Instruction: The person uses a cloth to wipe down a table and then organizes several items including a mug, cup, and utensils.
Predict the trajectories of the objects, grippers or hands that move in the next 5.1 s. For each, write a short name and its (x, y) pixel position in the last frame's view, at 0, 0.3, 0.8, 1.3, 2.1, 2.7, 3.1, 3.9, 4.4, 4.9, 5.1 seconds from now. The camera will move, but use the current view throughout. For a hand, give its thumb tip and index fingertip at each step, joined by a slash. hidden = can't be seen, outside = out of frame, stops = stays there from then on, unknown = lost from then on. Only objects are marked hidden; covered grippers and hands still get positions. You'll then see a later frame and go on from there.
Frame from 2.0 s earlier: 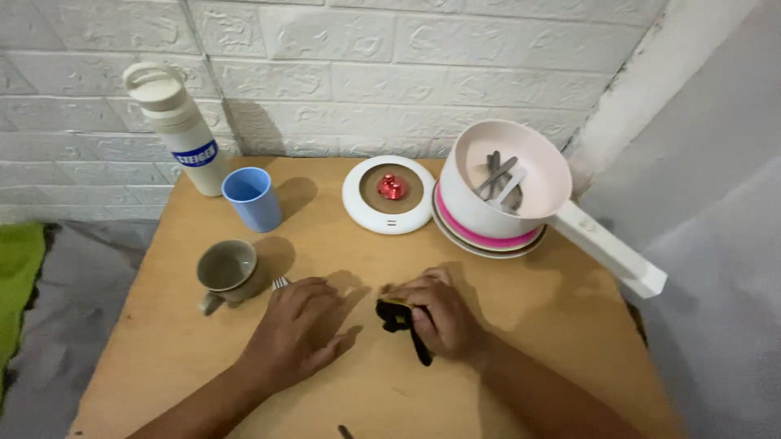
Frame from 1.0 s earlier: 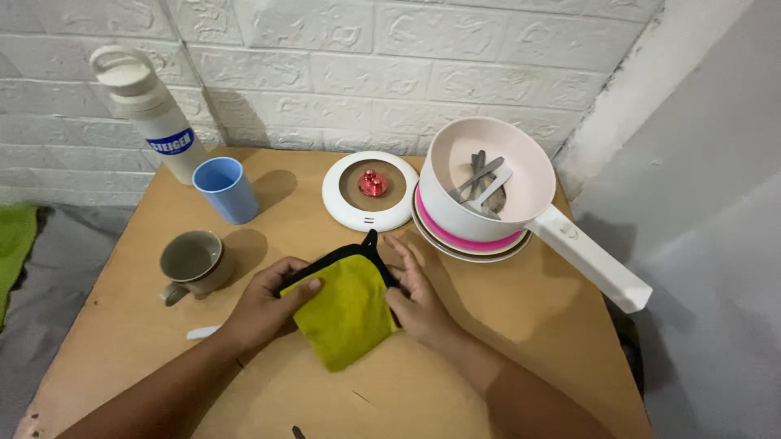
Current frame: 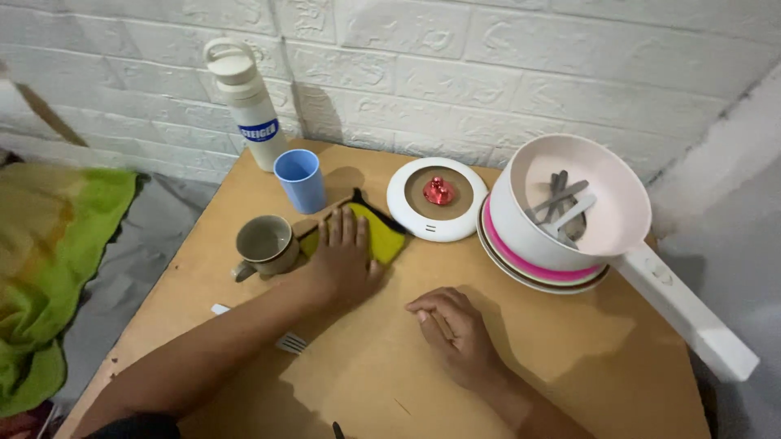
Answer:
yellow cloth with black trim: (364, 232) (364, 284) (358, 290) (364, 218) (368, 272) (361, 281) (364, 285) (349, 218) (352, 243) (326, 208) (350, 251)
blue plastic cup: (300, 180) (300, 180) (300, 180) (300, 180) (300, 180) (300, 180) (320, 186) (459, 280) (456, 281) (450, 288) (449, 288)
left hand: (379, 263)/(357, 217) (387, 321)/(367, 263) (365, 331)/(365, 272) (390, 237)/(374, 199) (377, 314)/(378, 258) (376, 320)/(379, 264) (377, 324)/(379, 267) (377, 239)/(358, 206) (377, 271)/(357, 231) (364, 225)/(337, 197) (372, 290)/(359, 246)
right hand: (421, 315)/(414, 311) (408, 331)/(400, 315) (409, 344)/(399, 319) (404, 344)/(394, 327) (412, 348)/(401, 331) (294, 211)/(303, 152) (314, 208)/(351, 149) (442, 303)/(492, 240) (439, 307)/(477, 243) (436, 312)/(463, 249) (435, 315)/(460, 253)

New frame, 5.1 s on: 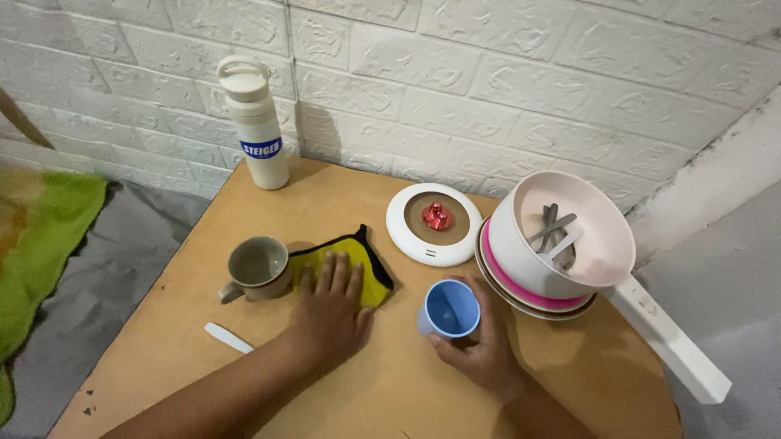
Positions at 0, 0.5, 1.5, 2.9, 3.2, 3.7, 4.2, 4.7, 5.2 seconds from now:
yellow cloth with black trim: (347, 268) (327, 212) (332, 233) (380, 351) (381, 354) (380, 353) (392, 371) (356, 325) (294, 284)
blue plastic cup: (449, 310) (447, 307) (453, 309) (331, 208) (319, 194) (324, 200) stops
gray ceramic mug: (260, 268) (260, 268) (260, 268) (260, 268) (260, 268) (260, 268) (317, 266) (444, 294) (440, 290)
left hand: (368, 308)/(355, 263) (357, 232)/(340, 205) (353, 257)/(341, 234) (392, 410)/(401, 371) (398, 413)/(409, 367) (393, 413)/(409, 361) (390, 418)/(413, 361) (376, 376)/(377, 313) (346, 331)/(312, 269)
right hand: (433, 337)/(461, 276) (434, 335)/(462, 278) (441, 332)/(469, 278) (324, 227)/(347, 171) (304, 209)/(334, 151) (315, 248)/(318, 199) (306, 306)/(320, 230) (433, 323)/(465, 257) (426, 321)/(459, 255)

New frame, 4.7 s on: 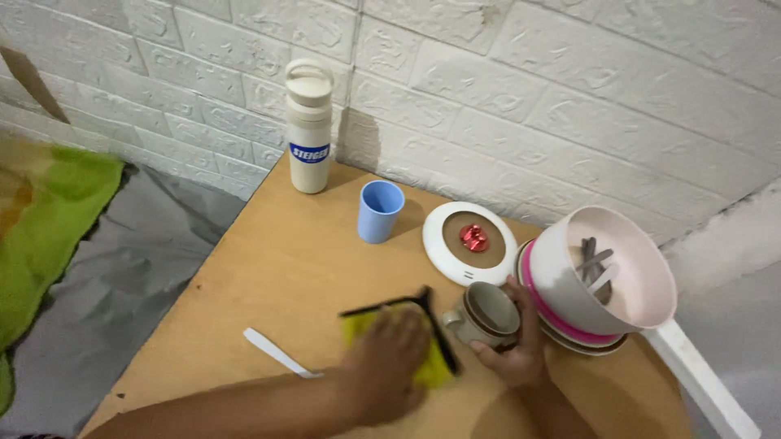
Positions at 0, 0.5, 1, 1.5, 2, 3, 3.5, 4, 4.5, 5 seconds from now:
yellow cloth with black trim: (400, 341) (348, 298) (341, 285) (431, 386) (402, 410) (419, 381) (422, 363) (454, 380) (494, 410) (504, 419)
gray ceramic mug: (487, 316) (483, 312) (486, 311) (481, 311) (354, 272) (326, 270) stops
white plastic fork: (286, 359) (286, 359) (279, 380) (266, 372) stops
left hand: (422, 395)/(421, 331) (386, 346)/(353, 281) (393, 326)/(346, 261) outside/(459, 395) outside/(454, 421) outside/(451, 417) outside/(449, 410) outside/(454, 413) (506, 361)/(516, 335) (581, 285)/(559, 279)
right hand: (475, 344)/(511, 281) (470, 342)/(505, 279) (472, 341)/(514, 281) (466, 340)/(505, 284) (348, 309)/(359, 232) (376, 291)/(348, 263) (376, 255)/(375, 209) (471, 386)/(468, 343) (472, 393)/(468, 372) (478, 385)/(473, 376)

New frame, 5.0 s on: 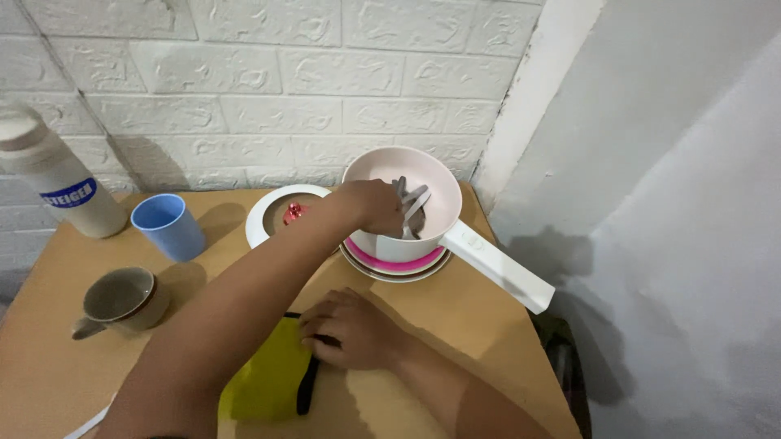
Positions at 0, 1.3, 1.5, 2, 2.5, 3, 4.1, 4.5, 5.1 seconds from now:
yellow cloth with black trim: (271, 372) (200, 376) (122, 373) (80, 369) (66, 398) (66, 398) (66, 398) (253, 376) (304, 371)
metal spoon: hidden (296, 326) (309, 308) (280, 282) (187, 299) (177, 318) (167, 302) stops
left hand: (395, 220)/(384, 221) (236, 358)/(241, 342) (239, 382)/(245, 366) (249, 426)/(250, 407) (243, 432)/(255, 411) (248, 432)/(266, 410) outside/(241, 430) (215, 427)/(212, 421) (276, 333)/(286, 303)
right hand: (311, 347)/(308, 340) (315, 327)/(314, 323) (335, 300)/(334, 298) (302, 291)/(305, 285) (181, 339)/(182, 326) (141, 370)/(158, 347) (113, 322)/(107, 247) (289, 346)/(284, 323) (317, 329)/(318, 321)

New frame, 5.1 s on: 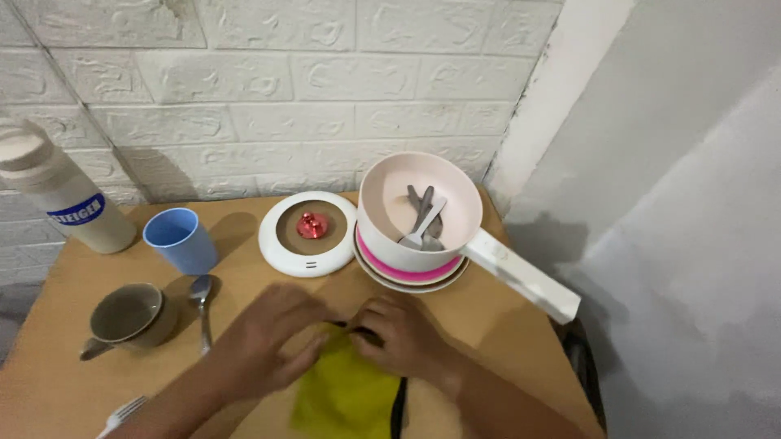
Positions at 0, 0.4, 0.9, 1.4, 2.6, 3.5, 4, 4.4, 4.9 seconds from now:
yellow cloth with black trim: (351, 388) (358, 377) (359, 373) (339, 399) stops
white plastic spoon: (426, 223) (431, 213) (441, 179) (298, 353) (334, 302) (241, 297) (249, 291) (229, 333) (225, 336)
left hand: (319, 349)/(328, 319) (426, 241)/(410, 226) (429, 196)/(423, 190) (278, 361)/(280, 344) (241, 418)/(226, 358) (165, 341)/(153, 301) (199, 409)/(208, 379) (199, 399)/(207, 375) (200, 399)/(204, 381)
right hand: (354, 340)/(354, 332) (357, 341)/(355, 331) (361, 345)/(358, 335) (351, 373)/(341, 317) (364, 353)/(348, 330) (255, 358)/(232, 319) (272, 317)/(267, 296) (243, 382)/(227, 370) (235, 398)/(215, 375)

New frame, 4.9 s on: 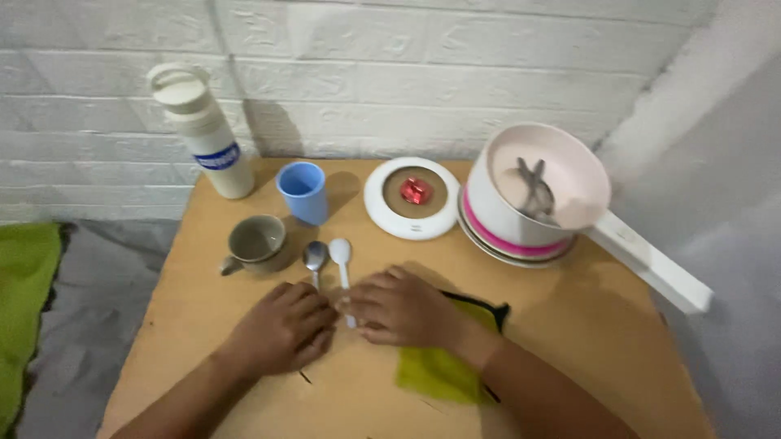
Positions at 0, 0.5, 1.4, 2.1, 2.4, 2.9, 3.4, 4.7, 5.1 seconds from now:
metal spoon: (535, 187) (535, 187) (533, 179) (525, 257) (444, 323) (426, 302) (431, 273) (380, 257) (376, 257)
left hand: (327, 331)/(331, 317) (351, 332)/(360, 311) (523, 210)/(519, 209) (488, 275)/(519, 259) (412, 334)/(425, 322) (388, 374)/(394, 340) (386, 390)/(386, 382) (365, 328)/(359, 289) (339, 318)/(325, 301)
right hand: (360, 336)/(344, 312) (464, 309)/(462, 298) (487, 285)/(501, 299) (502, 301)/(495, 257) (468, 337)/(460, 318) (468, 309)/(471, 303) (471, 289)/(467, 282) (399, 296)/(391, 287) (387, 303)/(392, 290)

